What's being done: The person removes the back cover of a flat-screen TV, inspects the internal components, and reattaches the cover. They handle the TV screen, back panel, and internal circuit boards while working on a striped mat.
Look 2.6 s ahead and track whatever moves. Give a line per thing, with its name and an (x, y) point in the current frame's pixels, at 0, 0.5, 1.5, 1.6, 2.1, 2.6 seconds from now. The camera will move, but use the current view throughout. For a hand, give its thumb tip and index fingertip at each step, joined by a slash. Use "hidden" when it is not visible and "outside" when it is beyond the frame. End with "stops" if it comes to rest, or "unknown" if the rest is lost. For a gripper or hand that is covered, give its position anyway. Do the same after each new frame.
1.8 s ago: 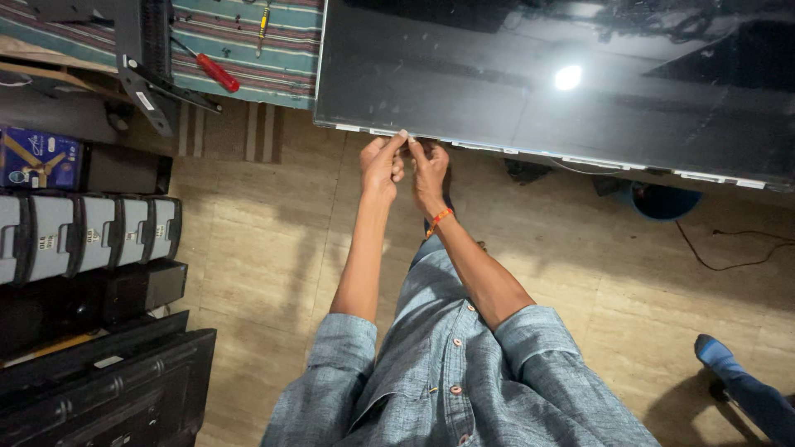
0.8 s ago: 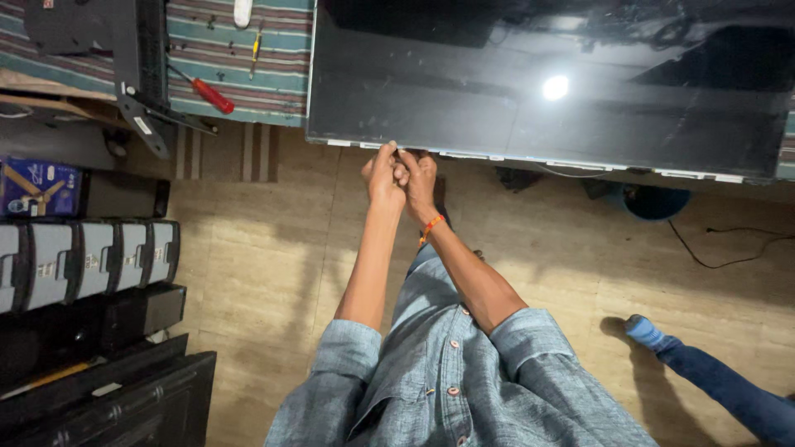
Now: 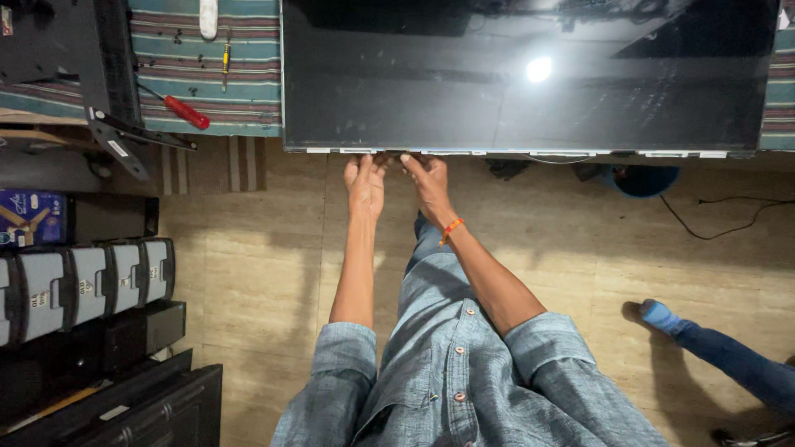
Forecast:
black glossy TV screen panel: (524, 56) (524, 56) (523, 28) (527, 30) (523, 26) (518, 27)
left hand: (369, 155)/(366, 147) (367, 155)/(371, 151) (290, 110)/(300, 109) (292, 111)/(300, 108) (295, 114)/(301, 109) (352, 149)/(359, 138)
right hand: (404, 159)/(403, 152) (463, 164)/(460, 159) (747, 108)/(751, 112) (744, 113)/(748, 114) (753, 108)/(755, 97) (574, 151)/(572, 151)

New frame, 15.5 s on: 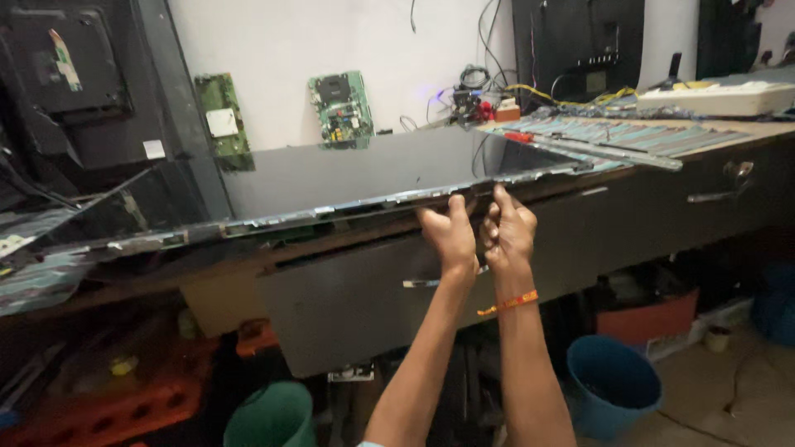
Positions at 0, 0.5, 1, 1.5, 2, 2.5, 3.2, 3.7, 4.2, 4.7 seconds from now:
black glossy TV screen panel: (329, 180) (344, 177) (352, 181) (354, 181) (362, 184) (367, 185) (376, 186) (382, 188) (385, 194) (289, 252)
long green circuit board strip: hidden hidden hidden hidden hidden hidden hidden hidden (376, 229) (358, 248)
left hand: (457, 197)/(433, 188) (461, 191)/(439, 182) (466, 196)/(444, 186) (465, 197)/(441, 186) (464, 206)/(443, 197) (460, 205)/(438, 193) (461, 207)/(438, 194) (463, 209)/(449, 198) (459, 216)/(447, 205) (440, 243)/(435, 240)
right hand: (501, 189)/(501, 208) (504, 182)/(505, 199) (510, 188)/(507, 204) (515, 190)/(510, 198) (511, 205)/(520, 189) (514, 193)/(510, 193) (516, 197)/(512, 197) (509, 205)/(519, 192) (516, 209)/(514, 210) (534, 226)/(517, 225)

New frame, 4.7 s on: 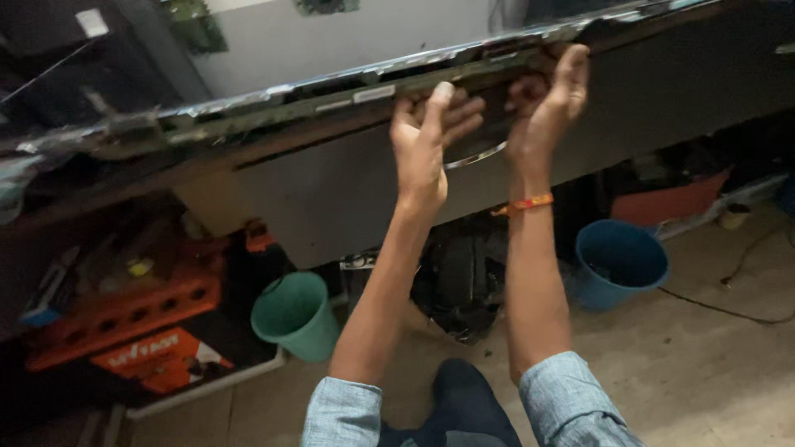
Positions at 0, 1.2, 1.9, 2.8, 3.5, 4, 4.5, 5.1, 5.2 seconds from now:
black glossy TV screen panel: (323, 43) (323, 43) (323, 43) (323, 43) (292, 174) (280, 171) (303, 160) (320, 163) (314, 176)
long green circuit board strip: (342, 102) hidden (293, 320) outside outside outside (286, 435) outside outside
right hand: (581, 55)/(557, 55) (396, 164)/(392, 139) (396, 291)/(396, 263) (701, 356)/(651, 323) (788, 274)/(701, 275) (719, 267)/(686, 277) (698, 247)/(665, 257) (696, 224)/(673, 243) (662, 238)/(662, 248)

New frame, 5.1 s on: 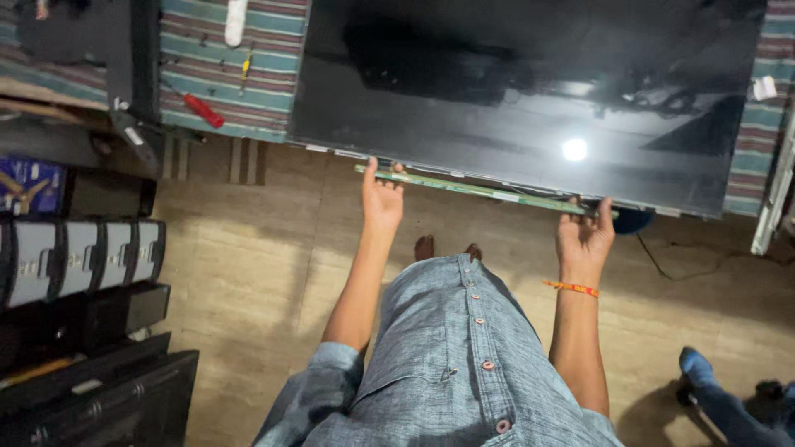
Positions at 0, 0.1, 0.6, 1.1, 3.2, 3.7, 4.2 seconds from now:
black glossy TV screen panel: (528, 84) (517, 85) (517, 77) (511, 91) hidden (674, 118) (746, 333)
left hand: (372, 160)/(381, 159) (371, 163)/(378, 161) (375, 168)/(375, 168) (375, 171)/(388, 166) (319, 260)/(331, 260) (458, 158)/(492, 145) (600, 164)/(601, 164)

